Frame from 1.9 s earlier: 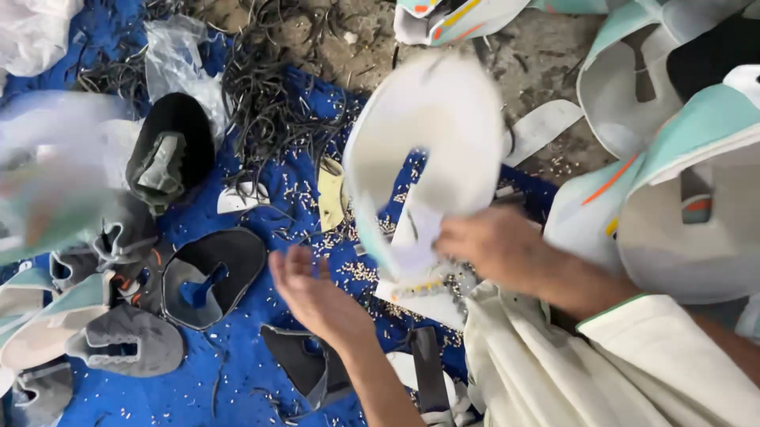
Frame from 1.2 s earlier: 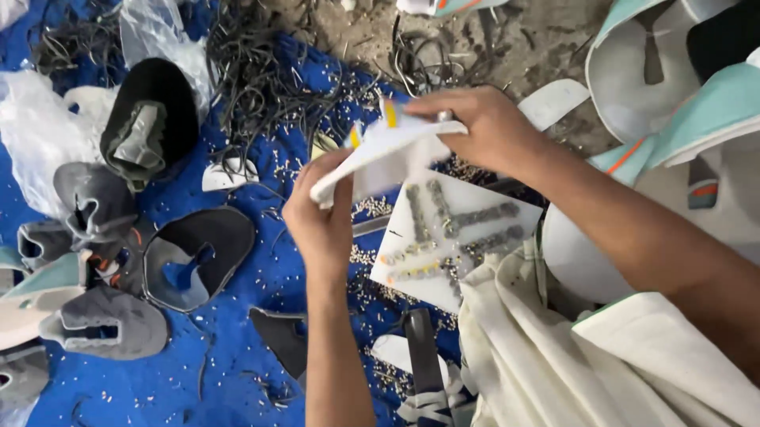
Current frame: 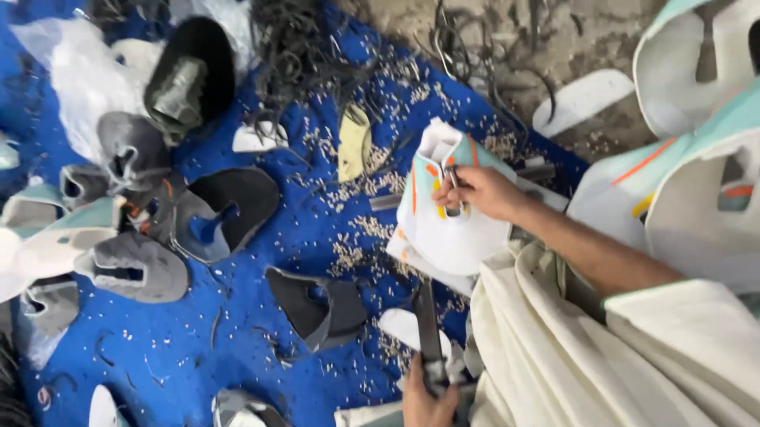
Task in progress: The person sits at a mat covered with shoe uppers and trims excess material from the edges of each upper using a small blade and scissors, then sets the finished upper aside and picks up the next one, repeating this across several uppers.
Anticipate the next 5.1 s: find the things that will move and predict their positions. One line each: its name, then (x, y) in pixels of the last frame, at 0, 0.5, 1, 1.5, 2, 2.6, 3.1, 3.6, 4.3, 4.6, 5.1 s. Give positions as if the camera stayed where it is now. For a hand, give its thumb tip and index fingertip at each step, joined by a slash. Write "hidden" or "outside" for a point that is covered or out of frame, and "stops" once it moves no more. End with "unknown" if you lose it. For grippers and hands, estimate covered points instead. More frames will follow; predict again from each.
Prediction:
metal hole punch: (454, 184) (443, 211) (442, 177) (453, 173) (448, 169) (442, 165) (440, 160) (437, 155) (414, 188) (418, 186) (425, 181)
flat metal bar with wrapped handle: (431, 344) (400, 395) (340, 328) (413, 273) (424, 250) (416, 256) (423, 224) (364, 375) (412, 281) (421, 262) (410, 398)
left hand: (454, 392)/(414, 356) (457, 334)/(416, 303) (425, 357)/(371, 351) (455, 306)/(433, 299) (457, 296)/(435, 291) (456, 292)/(433, 285) (450, 278)/(429, 275) (437, 318)/(402, 311) (436, 342)/(401, 324) (457, 302)/(435, 302) (378, 409)/(368, 392)
right hand: (449, 199)/(448, 198) (446, 219)/(431, 207) (437, 186)/(431, 187) (443, 174)/(438, 179) (441, 193)/(431, 188) (435, 166)/(428, 169) (432, 177)/(426, 171) (435, 162)/(429, 160) (416, 205)/(413, 208) (433, 225)/(425, 225) (420, 188)/(418, 193)

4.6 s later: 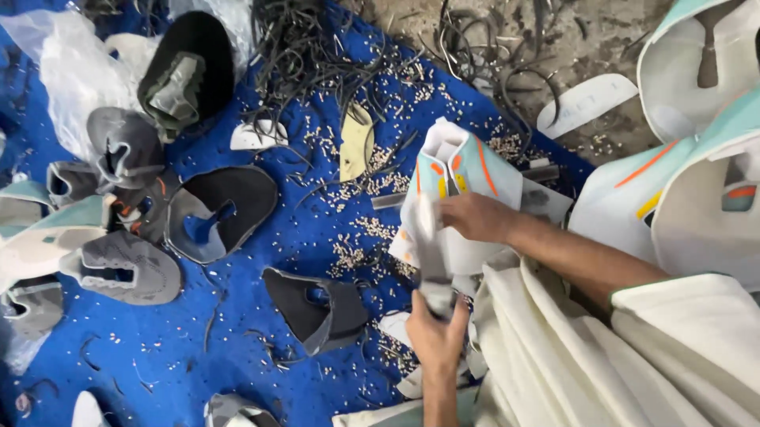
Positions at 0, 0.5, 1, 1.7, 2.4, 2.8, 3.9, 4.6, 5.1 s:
metal hole punch: (424, 174) (432, 170) (441, 148) (429, 149) (428, 154) (431, 127) hidden hidden hidden
flat metal bar with wrapped handle: (430, 255) (412, 395) (343, 295) (355, 391) (413, 269) (328, 330) (457, 353) stops
white and mint shoe upper: (463, 198) (463, 198) (463, 198) (463, 198) (463, 198) (463, 198) (455, 171) (83, 152) (83, 152)
white and mint shoe upper: (712, 190) (712, 190) (712, 190) (712, 190) (712, 190) (712, 190) outside (437, 246) (456, 122)
left hand: (462, 296)/(439, 296) (378, 403)/(368, 386) (430, 319)/(403, 312) (425, 346)/(374, 323) (454, 276)/(427, 268) (425, 337)/(383, 315) (405, 172)/(386, 171) (412, 281)/(411, 267) (406, 165)/(411, 136)
right hand: (439, 216)/(431, 215) (426, 177)/(424, 181) (434, 151)/(424, 151) (425, 158)/(425, 161) (427, 158)/(424, 153) (424, 127)/(423, 134) (699, 192)/(729, 115) (507, 224)/(518, 180) (485, 111)/(464, 80)

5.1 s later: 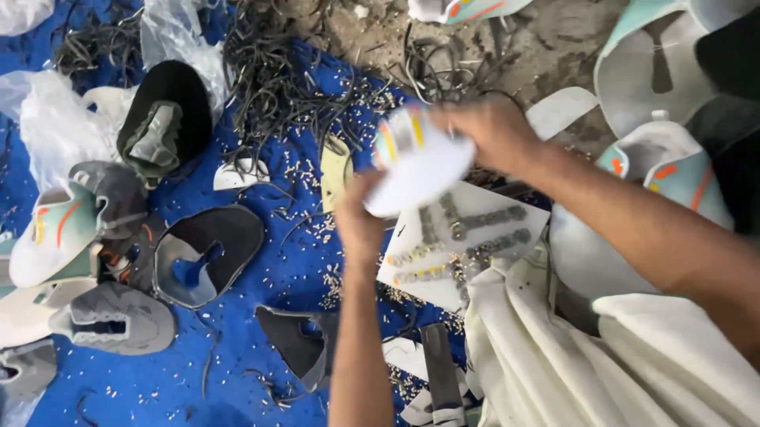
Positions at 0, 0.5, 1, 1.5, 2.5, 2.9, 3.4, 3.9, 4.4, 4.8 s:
metal hole punch: hidden hidden (444, 199) (437, 214) (443, 193) (433, 207) (425, 184) (425, 169) (442, 151) (449, 154)
flat metal bar with wrapped handle: (441, 377) (442, 371) (443, 367) (349, 373) (414, 285) (416, 303) (385, 372) (374, 414) (346, 308) (435, 239)
white and mint shoe upper: (418, 160) (432, 219) stops
left hand: (381, 201)/(381, 175) (449, 297)/(447, 265) (472, 412)/(418, 374) outside/(396, 383) (456, 323)/(437, 319) (461, 314)/(432, 304) (451, 304)/(429, 302) (443, 329)/(418, 318) (439, 336)/(410, 321) (463, 284)/(442, 283)
right hand: (449, 144)/(424, 118) (502, 259)/(463, 232) (440, 209)/(439, 208) (438, 221)/(423, 213) (435, 193)/(430, 200) (437, 209)/(424, 203) (427, 192)/(417, 189) (419, 176)/(413, 173) (433, 149)/(430, 155) (444, 164)/(438, 163)

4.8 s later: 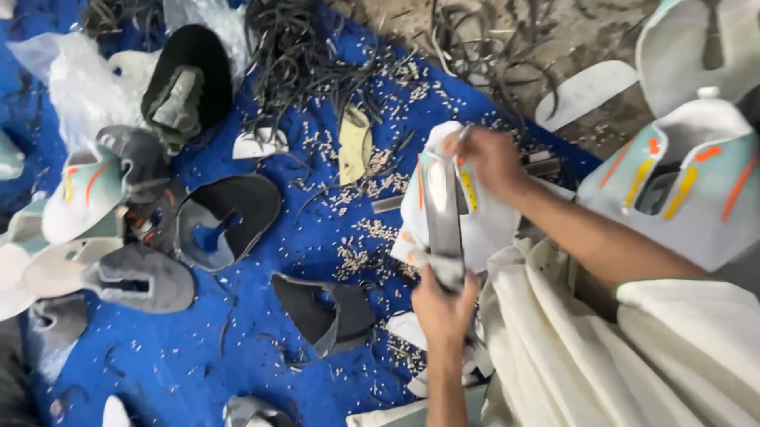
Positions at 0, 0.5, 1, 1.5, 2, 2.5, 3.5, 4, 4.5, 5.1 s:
metal hole punch: (462, 139) (425, 177) (429, 163) (429, 176) (426, 169) (422, 162) (413, 148) (503, 138) (635, 192) (566, 151)
flat metal bar with wrapped handle: (444, 225) outside (367, 288) (403, 267) (407, 258) (413, 245) (364, 398) (448, 348) stops
white and mint shoe upper: (460, 199) (460, 199) (460, 199) (460, 199) (460, 199) (460, 199) (460, 199) (460, 199) (400, 130) (59, 156)
white and mint shoe upper: (671, 184) (671, 184) (671, 184) (671, 184) (671, 184) (671, 184) (671, 184) (671, 184) (674, 191) (569, 169)
left hand: (470, 272)/(448, 271) outside/(388, 424) (432, 324)/(405, 317) (448, 306)/(428, 299) (447, 292)/(428, 288) (449, 282)/(430, 276) (426, 328)/(390, 313) (415, 406)/(393, 395) (354, 171)/(341, 185) (434, 260)/(408, 240)
right hand: (456, 149)/(450, 148) (423, 196)/(421, 199) (420, 174)/(418, 182) (420, 180)/(418, 182) (422, 180)/(417, 179) (419, 176)/(416, 175) (415, 158)/(412, 157) (509, 132)/(493, 136) (639, 198)/(636, 181) (564, 160)/(558, 146)

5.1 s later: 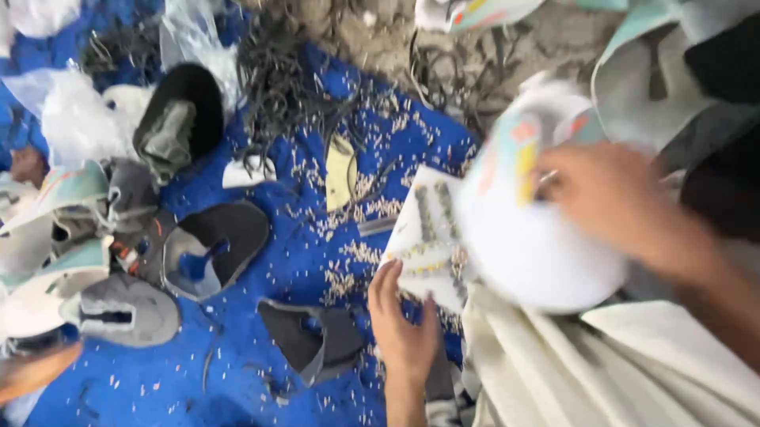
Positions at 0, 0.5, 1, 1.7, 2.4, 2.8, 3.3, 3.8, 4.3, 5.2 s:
metal hole punch: (546, 180) (497, 234) (482, 217) (465, 199) (433, 212) (442, 209) (443, 222) (440, 193) (430, 180) (454, 154)
flat metal bar with wrapped handle: (442, 380) (442, 380) (442, 380) (433, 360) (394, 357) (429, 290) (405, 367) (381, 404) (362, 411) (422, 280)
white and mint shoe upper: (544, 202) (431, 272) (439, 211) (437, 224) stops
left hand: (421, 287)/(395, 267) (389, 277)/(383, 267) (412, 258)/(419, 239) (453, 359)/(439, 332) (440, 413)/(382, 366) (462, 333)/(439, 325) (447, 339)/(419, 327) (441, 349)/(399, 341) (432, 366)/(385, 360) (461, 317)/(438, 300)
right hand: (544, 189)/(538, 175) (490, 273)/(457, 239) (486, 197)/(459, 183) (465, 208)/(461, 204) (438, 222)/(421, 215) (439, 219)/(433, 219) (448, 231)/(434, 222) (436, 204)/(437, 206) (423, 186)/(419, 190) (451, 147)/(447, 153)

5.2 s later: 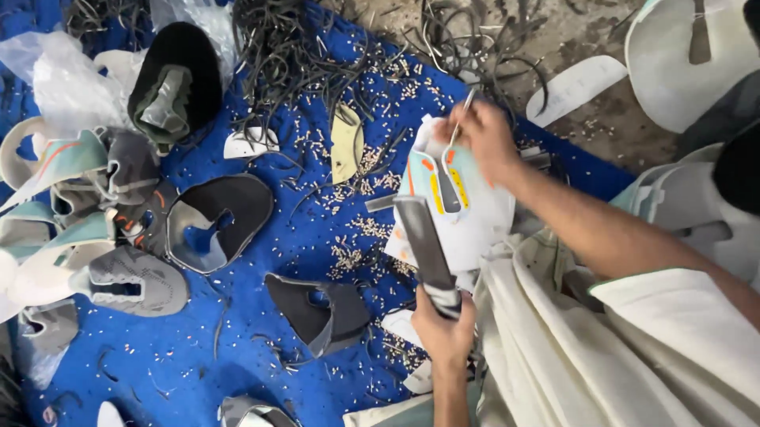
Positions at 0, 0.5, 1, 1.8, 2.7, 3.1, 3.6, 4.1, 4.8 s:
metal hole punch: (461, 121) (449, 153) (417, 181) (426, 172) (432, 143) (423, 156) (411, 174) (410, 134) (549, 90)
flat metal bar with wrapped handle: (426, 255) (406, 292) (359, 320) (369, 393) (402, 267) (420, 235) (399, 280) (356, 398) (453, 334)
left hand: (466, 293)/(442, 276) (463, 269)/(430, 264) (431, 344)/(392, 335) (430, 366)/(383, 355) (456, 302)/(436, 298) (451, 279)/(426, 263) (439, 277)/(414, 262) (423, 305)/(388, 295) (414, 274)/(380, 259)
right hand: (458, 113)/(453, 120) (444, 160)/(438, 153) (417, 191)/(417, 197) (423, 180)/(422, 186) (423, 143)/(419, 148) (423, 175)/(423, 174) (415, 174)/(411, 166) (411, 145)/(409, 146) (556, 90)/(548, 80)

